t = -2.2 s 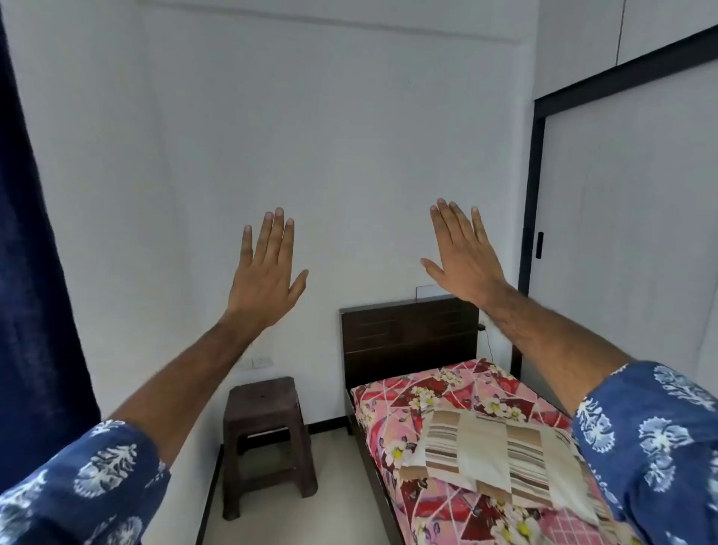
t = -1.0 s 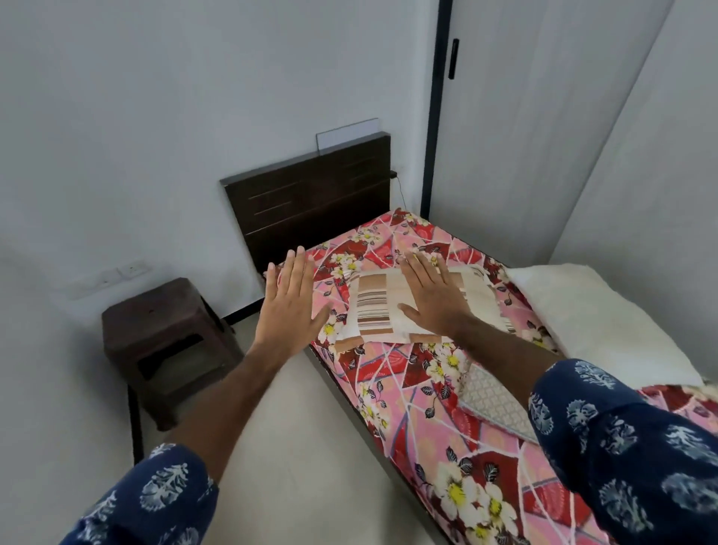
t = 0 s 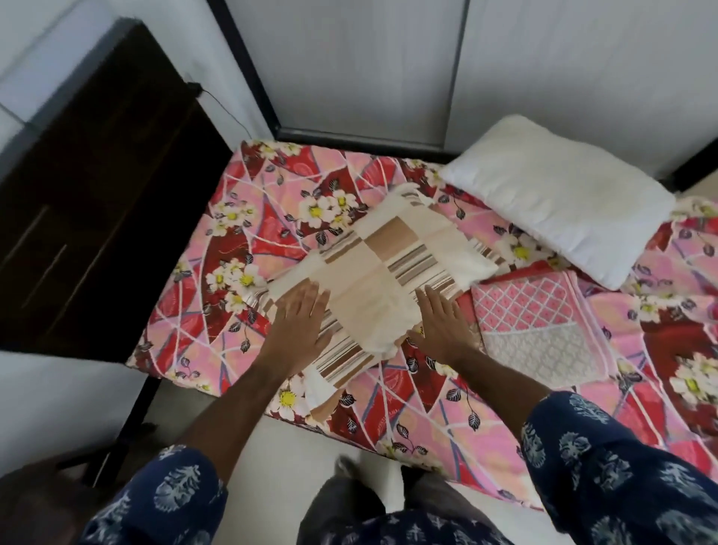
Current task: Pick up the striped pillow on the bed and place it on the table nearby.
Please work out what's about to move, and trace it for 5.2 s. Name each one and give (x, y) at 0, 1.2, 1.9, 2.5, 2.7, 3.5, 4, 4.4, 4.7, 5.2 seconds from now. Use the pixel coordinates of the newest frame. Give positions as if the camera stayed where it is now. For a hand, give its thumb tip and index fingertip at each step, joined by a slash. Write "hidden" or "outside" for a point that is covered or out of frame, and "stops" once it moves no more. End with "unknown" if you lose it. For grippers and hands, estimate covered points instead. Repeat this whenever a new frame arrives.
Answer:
striped beige and brown pillow: (370, 287) (380, 278) (436, 354) outside hidden hidden hidden hidden hidden hidden
left hand: (333, 326)/(324, 289) (351, 274)/(342, 249) (394, 317)/(392, 298) outside unknown
right hand: (408, 327)/(422, 287) (384, 294)/(409, 315) (475, 405)/(489, 392) unknown

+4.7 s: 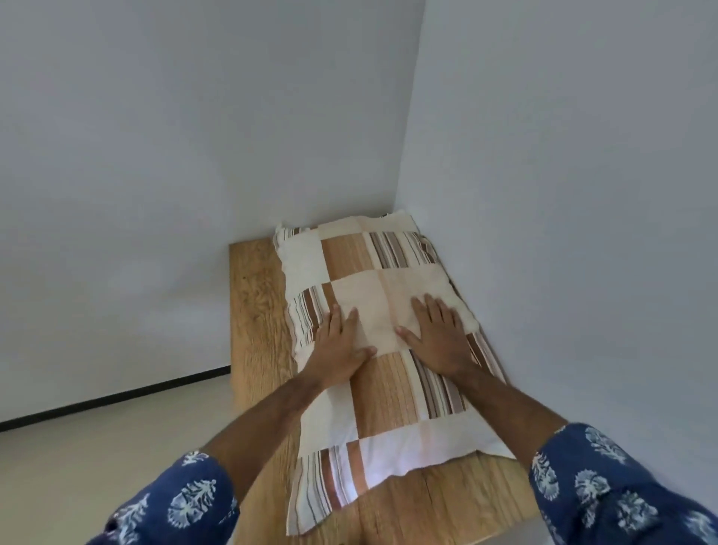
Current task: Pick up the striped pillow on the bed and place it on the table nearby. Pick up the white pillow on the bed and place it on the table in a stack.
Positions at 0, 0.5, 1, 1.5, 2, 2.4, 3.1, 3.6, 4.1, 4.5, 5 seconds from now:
left hand: (376, 343)/(349, 304) (311, 400)/(275, 373) unknown
right hand: (400, 327)/(417, 297) (305, 383)/(299, 336) outside unknown

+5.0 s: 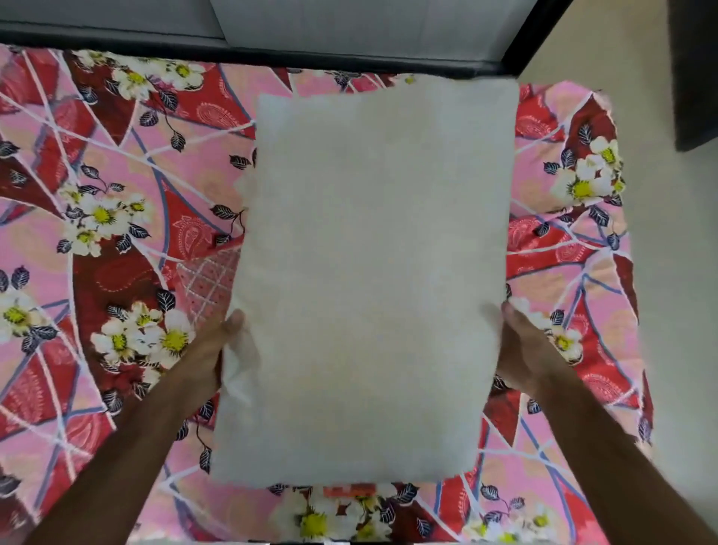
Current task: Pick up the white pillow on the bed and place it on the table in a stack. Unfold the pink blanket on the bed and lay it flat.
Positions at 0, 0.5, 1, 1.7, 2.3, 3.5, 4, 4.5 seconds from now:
white pillow: (368, 287) (414, 352) outside hidden hidden hidden hidden hidden
left hand: (254, 324)/(262, 306) (349, 347)/(312, 292) outside unknown
right hand: (481, 310)/(456, 299) (516, 354)/(534, 324) unknown

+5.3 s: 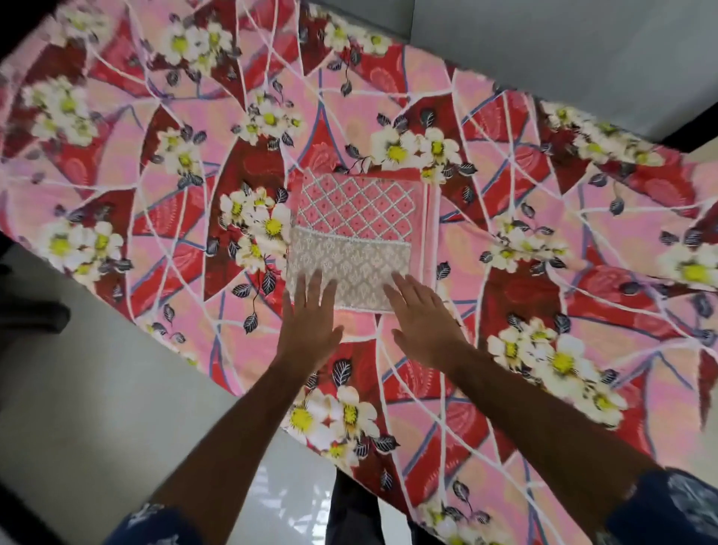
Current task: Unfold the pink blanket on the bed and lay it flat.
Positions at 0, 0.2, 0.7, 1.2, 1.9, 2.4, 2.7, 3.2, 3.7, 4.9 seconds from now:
pink patterned blanket: (359, 239) (359, 239) (359, 220) (444, 288) outside outside outside outside (696, 337) (623, 302)
left hand: (343, 324)/(331, 278) (324, 310)/(322, 274) (309, 280)/(310, 254) (484, 230)/(459, 256) unknown
right hand: (394, 327)/(390, 279) (378, 314)/(375, 269) (383, 259)/(372, 243) (427, 369)/(516, 268) outside outside outside outside outside (645, 268)/(624, 290)

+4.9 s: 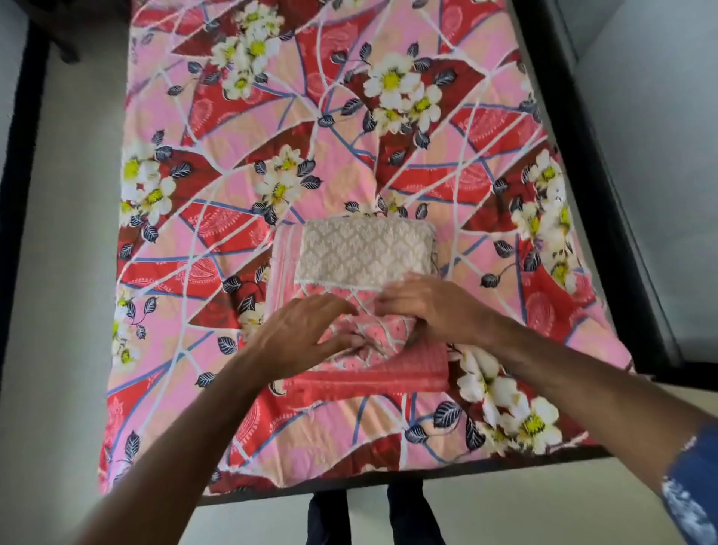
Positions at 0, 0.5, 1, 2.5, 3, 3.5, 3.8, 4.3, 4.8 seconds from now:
pink patterned blanket: (359, 303) (344, 288) (355, 245) (282, 307) (296, 302) (314, 283) (303, 326) (324, 287) (319, 285)
left hand: (356, 334)/(353, 312) (259, 325)/(258, 302) (275, 309)/(267, 294) (180, 335)/(174, 326) (297, 403)/(294, 357) (210, 362)/(220, 354) (127, 287)/(152, 271) (285, 379)/(282, 331) (248, 335)/(257, 335)
right hand: (419, 316)/(376, 303) (371, 221)/(365, 221) (365, 279)/(359, 244) (309, 385)/(312, 381) (404, 268)/(404, 265) (441, 212)/(447, 211) (502, 158)/(476, 173) (423, 312)/(418, 288) (407, 316)/(402, 320)

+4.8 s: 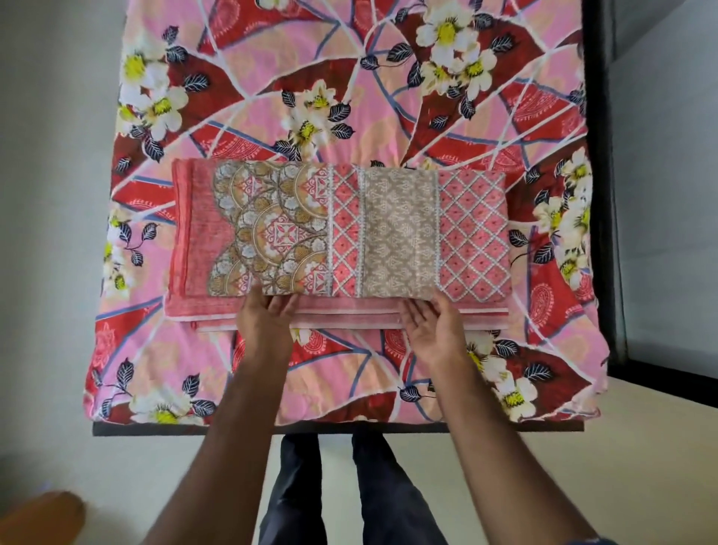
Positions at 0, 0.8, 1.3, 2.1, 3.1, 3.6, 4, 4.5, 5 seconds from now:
pink patterned blanket: (339, 242) (342, 186) (340, 195) (361, 192) hidden outside (375, 306) (391, 265) (341, 252)
left hand: (262, 281)/(267, 282) (285, 147)/(279, 121) (371, 293)/(383, 249) (410, 227)/(411, 203) unknown
right hand: (425, 288)/(416, 291) (442, 165)/(454, 141) (479, 274)/(496, 256) (481, 262)/(495, 249) unknown

